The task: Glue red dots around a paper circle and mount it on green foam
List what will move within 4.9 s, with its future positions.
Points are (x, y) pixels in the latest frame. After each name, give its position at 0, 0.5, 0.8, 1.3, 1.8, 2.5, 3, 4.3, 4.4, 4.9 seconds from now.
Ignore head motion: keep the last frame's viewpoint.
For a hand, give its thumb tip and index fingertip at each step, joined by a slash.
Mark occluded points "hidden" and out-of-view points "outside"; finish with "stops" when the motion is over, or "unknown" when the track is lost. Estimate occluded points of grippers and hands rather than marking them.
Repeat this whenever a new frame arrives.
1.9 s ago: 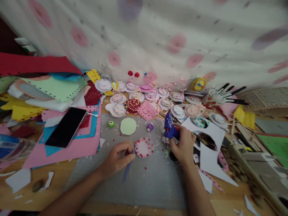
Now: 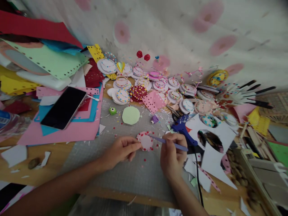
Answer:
purple tweezers: (169, 143) (165, 143) (163, 144) (162, 144) (162, 143) (172, 144) (160, 161) (165, 163) (172, 160) (190, 140)
pink paper circle with red dots: (145, 141) (144, 141) (144, 141) (144, 141) (144, 141) (144, 141) (144, 141) (144, 141) (144, 141) (141, 133)
left hand: (141, 144)/(141, 150) (141, 146)/(143, 152) (143, 146)/(143, 152) (143, 146)/(143, 153) (143, 146)/(144, 153) (143, 146)/(143, 152) (144, 150)/(145, 153) (144, 150)/(144, 152) (143, 148)/(144, 151) (139, 136)/(138, 141)
right hand: (169, 139)/(168, 141) (165, 138)/(166, 142) (163, 139)/(163, 142) (163, 139)/(163, 141) (162, 138)/(162, 140) (165, 141)/(165, 139) (151, 156)/(153, 155) (155, 155)/(159, 156) (162, 151)/(168, 153) (185, 134)/(186, 136)

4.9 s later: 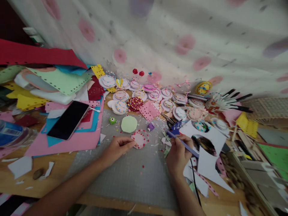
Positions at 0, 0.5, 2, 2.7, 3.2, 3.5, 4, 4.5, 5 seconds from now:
purple tweezers: (182, 144) (185, 146) (148, 169) (150, 166) (151, 166) (151, 165) (150, 163) (148, 163) (154, 157)
tiny pink paper dot: hidden hidden hidden hidden hidden hidden hidden (129, 167) (137, 159)
left hand: (137, 142)/(137, 147) (106, 152)/(109, 149) (117, 159)/(119, 159) (126, 161)/(127, 164) (127, 162)/(124, 161) (126, 165)/(122, 163) (127, 167)/(122, 164) (128, 167)/(123, 165) (119, 161)/(116, 158)
right hand: (177, 139)/(179, 141) (179, 139)/(181, 141) (140, 166)/(142, 167) (143, 165)/(146, 165) (143, 164)/(146, 164) (143, 164)/(147, 164) (143, 165)/(146, 161) (144, 163)/(148, 160) (151, 157)/(155, 155)

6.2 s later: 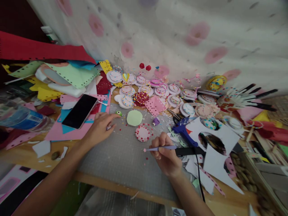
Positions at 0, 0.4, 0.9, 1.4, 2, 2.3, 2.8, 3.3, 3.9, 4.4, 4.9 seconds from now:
blue hot glue gun: (183, 131) (183, 131) (183, 131) (183, 131) (183, 131) (184, 132) (197, 127) (175, 142) (168, 147) (166, 147) (165, 147)
purple tweezers: (161, 148) (161, 148) (162, 147) (175, 150) (141, 178) (124, 161) (126, 149) stops
tiny pink paper dot: (145, 150) (145, 150) (147, 147) (153, 134) (132, 148) (133, 144) (135, 139) (136, 135) (137, 136) stops
left hand: (116, 123)/(120, 118) (119, 127)/(122, 125) (133, 149)/(135, 154) (64, 131)/(71, 128) (137, 154)/(132, 170) (129, 145)/(126, 159) (135, 135)/(129, 146) (134, 139)/(126, 150) (135, 141)/(126, 147) stops
right hand: (160, 148)/(163, 147) (160, 148)/(164, 147) (161, 146)/(165, 146) (165, 145)/(173, 150) (148, 183)/(132, 180) (187, 141)/(191, 133) (192, 131)/(198, 129) (163, 144)/(163, 143) (157, 147)/(163, 150) stops

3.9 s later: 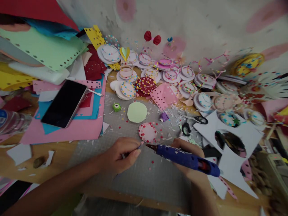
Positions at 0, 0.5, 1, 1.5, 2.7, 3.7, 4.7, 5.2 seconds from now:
blue hot glue gun: (185, 159) (182, 158) (181, 158) (181, 158) (181, 159) (218, 137) (210, 138) (210, 138)
purple tweezers: (128, 157) (128, 159) (128, 159) (129, 159) (129, 159) (126, 160) (155, 171) (182, 147)
left hand: (140, 150)/(127, 160) (140, 152)/(127, 160) (140, 152)/(127, 159) (140, 152)/(127, 160) (140, 153)/(127, 160) (137, 144)/(127, 160) (163, 160)/(147, 178) (140, 125)/(141, 132)
right hand: (168, 155)/(175, 159) (168, 155)/(175, 159) (168, 154)/(175, 158) (168, 154)/(176, 159) (171, 154)/(179, 160) (206, 141)/(215, 136) (154, 175)/(152, 187) (174, 141)/(183, 145)

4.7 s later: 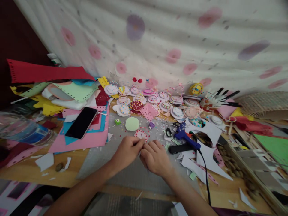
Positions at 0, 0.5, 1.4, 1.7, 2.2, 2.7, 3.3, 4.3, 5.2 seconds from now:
purple tweezers: (144, 147) (160, 136) (155, 137) (155, 137) (155, 138) (154, 137) (154, 138) stops
left hand: (146, 139)/(140, 154) (135, 128)/(136, 135) (138, 134)/(137, 138) stops
right hand: (143, 150)/(142, 157) (155, 133)/(160, 135) (150, 135)/(155, 137) (149, 135)/(155, 137) (149, 136)/(155, 138) (148, 136)/(154, 138) (149, 136)/(154, 138) stops

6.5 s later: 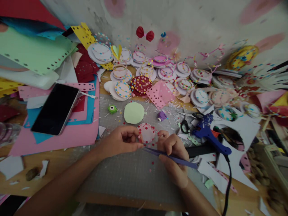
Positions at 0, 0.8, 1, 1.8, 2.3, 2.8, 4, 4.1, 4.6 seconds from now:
purple tweezers: (170, 157) (172, 159) (175, 155) (178, 152) (172, 153) (169, 152) (157, 171) (159, 169) (161, 166)
left hand: (143, 146)/(139, 143) (143, 146)/(138, 143) (143, 145)/(141, 142) (138, 128)/(138, 130) (146, 143)/(142, 143) (144, 141)/(141, 143) (141, 134)/(138, 139) (140, 131)/(137, 140) (142, 136)/(139, 144)
right hand: (162, 154)/(169, 156) (163, 156)/(172, 157) (168, 154)/(175, 155) (172, 148)/(179, 151) (166, 149)/(171, 150) (163, 148)/(167, 149) (151, 168)/(149, 170) (152, 164)/(151, 163) (153, 157)/(153, 162)

